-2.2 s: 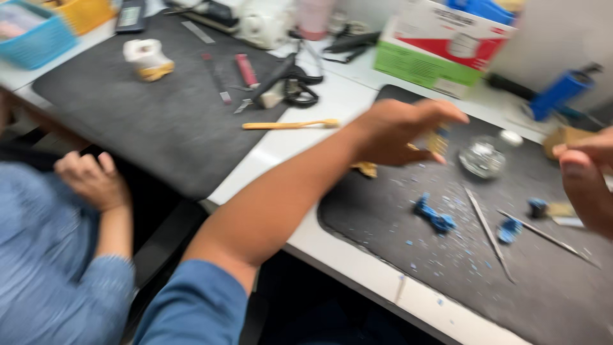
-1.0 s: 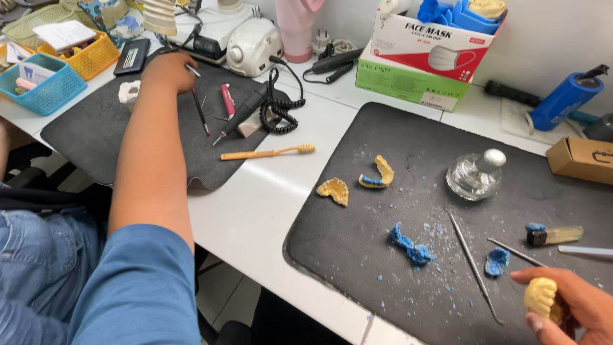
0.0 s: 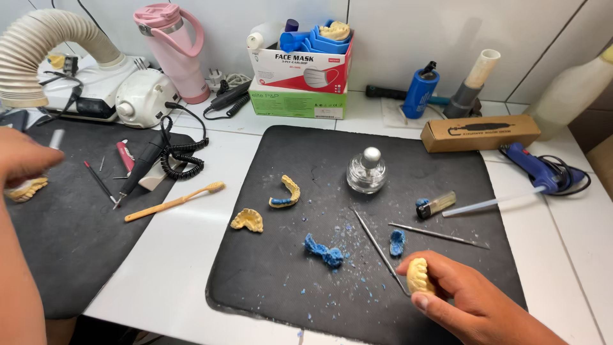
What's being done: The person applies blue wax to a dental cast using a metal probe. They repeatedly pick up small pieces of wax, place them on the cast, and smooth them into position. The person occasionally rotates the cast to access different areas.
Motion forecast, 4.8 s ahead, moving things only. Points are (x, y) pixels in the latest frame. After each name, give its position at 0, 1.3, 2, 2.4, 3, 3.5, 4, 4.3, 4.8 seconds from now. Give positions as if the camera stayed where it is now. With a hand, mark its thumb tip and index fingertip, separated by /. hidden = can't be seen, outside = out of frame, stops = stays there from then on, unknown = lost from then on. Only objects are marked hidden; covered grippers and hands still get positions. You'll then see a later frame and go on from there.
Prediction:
yellow dental cast with one blue wax tooth: (420, 277) (341, 221) (328, 224) (324, 226) (329, 232) (328, 237) (326, 241) stops
silver-handled scalpel: (56, 142) (379, 222) (384, 201) (415, 205) (402, 259) (405, 274) (403, 279) stops
left hand: (52, 168)/(43, 159) (325, 216)/(345, 202) (326, 239)/(335, 226) (327, 242)/(334, 221) (333, 250)/(338, 227) (334, 255)/(338, 231) (334, 257)/(337, 234) stops
right hand: (416, 296)/(406, 274) (360, 237)/(343, 204) (367, 237)/(353, 198) (430, 248)/(415, 236) (371, 251)/(373, 229) (359, 258)/(358, 246) (359, 264)/(356, 249) stops

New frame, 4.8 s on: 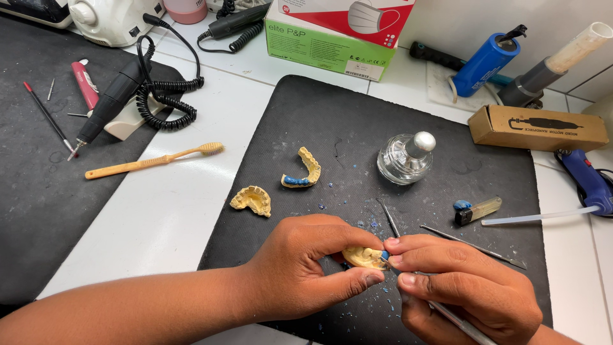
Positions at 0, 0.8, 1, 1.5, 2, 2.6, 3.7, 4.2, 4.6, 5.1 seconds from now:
yellow dental cast with one blue wax tooth: (366, 257) (365, 261) (364, 263) (365, 266) (365, 267) (364, 268) (366, 271) stops
silver-handled scalpel: (446, 312) (447, 314) (446, 316) (448, 317) (448, 318) (446, 318) (446, 321) (447, 322) (456, 327) (447, 323)
left hand: (374, 282)/(382, 251) (374, 287)/(379, 257) (374, 289)/(380, 259) (373, 291)/(379, 262) (374, 289)/(378, 262) (374, 291)/(378, 263) (375, 295)/(380, 264) (374, 296)/(381, 266) stops
right hand: (401, 290)/(406, 277) (400, 300)/(410, 282) (399, 299)/(408, 284) (398, 298)/(408, 283) (404, 291)/(407, 283) (404, 293)/(408, 286) (402, 299)/(408, 288) (403, 295)/(412, 290) (410, 322)/(417, 294) (404, 311)/(409, 291)

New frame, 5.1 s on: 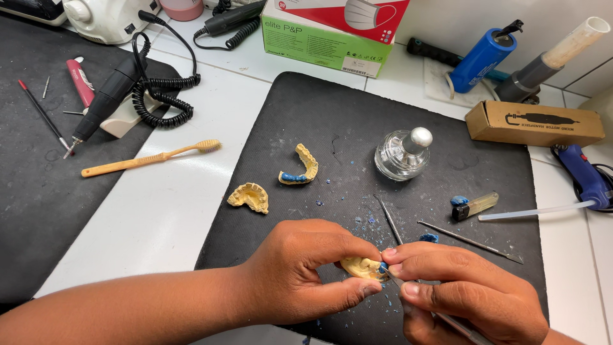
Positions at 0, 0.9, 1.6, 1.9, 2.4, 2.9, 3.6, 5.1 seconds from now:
yellow dental cast with one blue wax tooth: (364, 269) (362, 268) (363, 270) (363, 269) (363, 269) (370, 260) (372, 253) (367, 261)
silver-handled scalpel: (444, 316) (438, 315) (440, 320) (441, 323) (445, 324) (464, 316) (468, 310) (453, 320)
left hand: (370, 292)/(375, 264) (369, 292)/(375, 262) (369, 294)/(375, 265) (369, 291)/(374, 263) (368, 290)/(375, 263) (370, 286)/(381, 252) (371, 276)/(387, 231) (368, 281)/(380, 252)
right hand: (402, 305)/(406, 285) (394, 294)/(404, 284) (400, 296)/(405, 287) (396, 305)/(404, 292) (400, 301)/(404, 292) (414, 295)/(424, 288) (415, 281)/(434, 266) (397, 295)/(416, 288)

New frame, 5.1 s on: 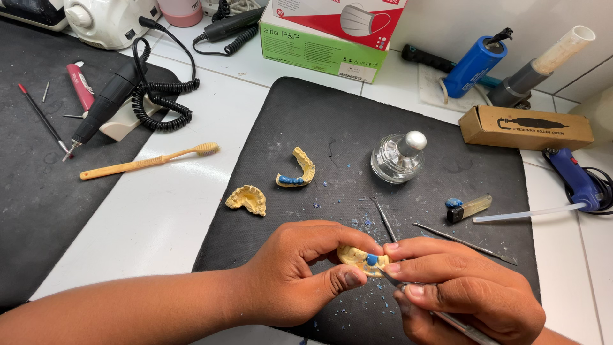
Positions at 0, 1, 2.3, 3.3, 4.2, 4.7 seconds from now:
yellow dental cast with one blue wax tooth: (364, 261) (362, 261) (363, 245) (349, 253) (348, 256) (347, 258)
silver-handled scalpel: (447, 318) (442, 316) (484, 285) (411, 311) (412, 312) (418, 308)
left hand: (365, 280)/(377, 253) (365, 281)/(374, 255) (350, 265)/(364, 236) (347, 270)/(360, 236) (353, 274)/(359, 242) (347, 277)/(357, 244)
right hand: (394, 295)/(412, 287) (395, 291)/(408, 284) (436, 259)/(445, 246) (379, 291)/(385, 283) (379, 289)/(384, 291) (382, 288)/(388, 286)

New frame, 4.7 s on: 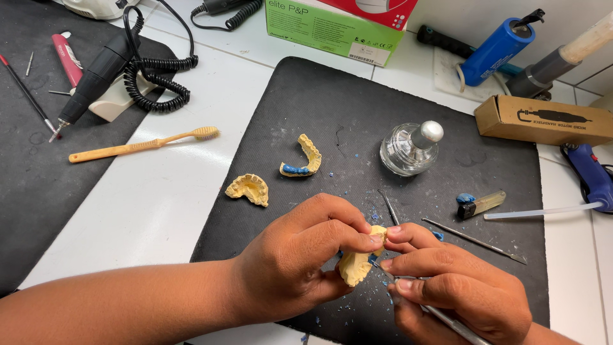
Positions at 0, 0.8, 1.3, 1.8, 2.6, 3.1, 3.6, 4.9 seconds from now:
silver-handled scalpel: (436, 312) (430, 314) (434, 315) (435, 316) (438, 320) (435, 317) (440, 316) (469, 281)
left hand: (358, 275)/(374, 243) (366, 274)/(373, 245) (365, 277)/(374, 246) (362, 277)/(376, 245) (362, 284)/(372, 250) (362, 279)/(373, 248) (365, 280)/(371, 251) (360, 295)/(387, 192)
right hand: (396, 288)/(405, 287) (390, 293)/(394, 288) (391, 290)/(397, 291) (396, 292)/(400, 292) (393, 297)/(404, 301) (393, 291)/(400, 292) (392, 294)/(398, 293) (410, 247)/(421, 234)

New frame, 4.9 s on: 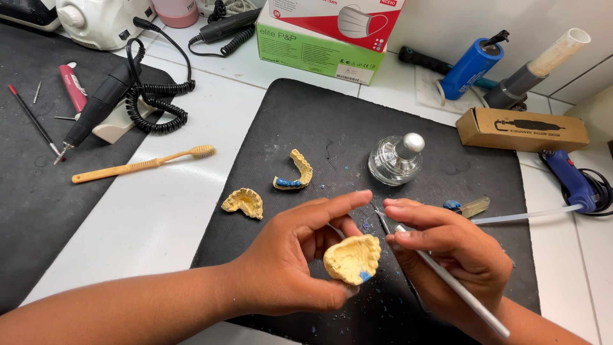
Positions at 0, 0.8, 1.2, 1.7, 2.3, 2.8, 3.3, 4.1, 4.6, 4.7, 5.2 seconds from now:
yellow dental cast with one blue wax tooth: (352, 260) (331, 245) (341, 242) (353, 236) (359, 250) (358, 251) (359, 253) stops
silver-handled scalpel: (446, 277) (445, 289) (447, 270) (452, 266) (451, 281) (453, 282) (449, 286) (443, 286) (443, 289) (444, 289) (453, 290)
left hand: (346, 294)/(369, 198) (349, 274)/(351, 210) (349, 272)/(359, 193) (346, 248)/(361, 190) (356, 268)/(371, 219) (354, 267)/(371, 222) (355, 273)/(371, 224) (356, 277)/(370, 227) stops
right hand: (393, 248)/(401, 236) (387, 273)/(396, 261) (401, 254)/(404, 243) (406, 251)/(410, 240) (391, 260)/(403, 258) (393, 260)/(406, 257) (389, 264)/(404, 265) (384, 266)/(402, 263) (382, 271)/(396, 264) (385, 266)/(401, 265) (393, 266)/(410, 268)

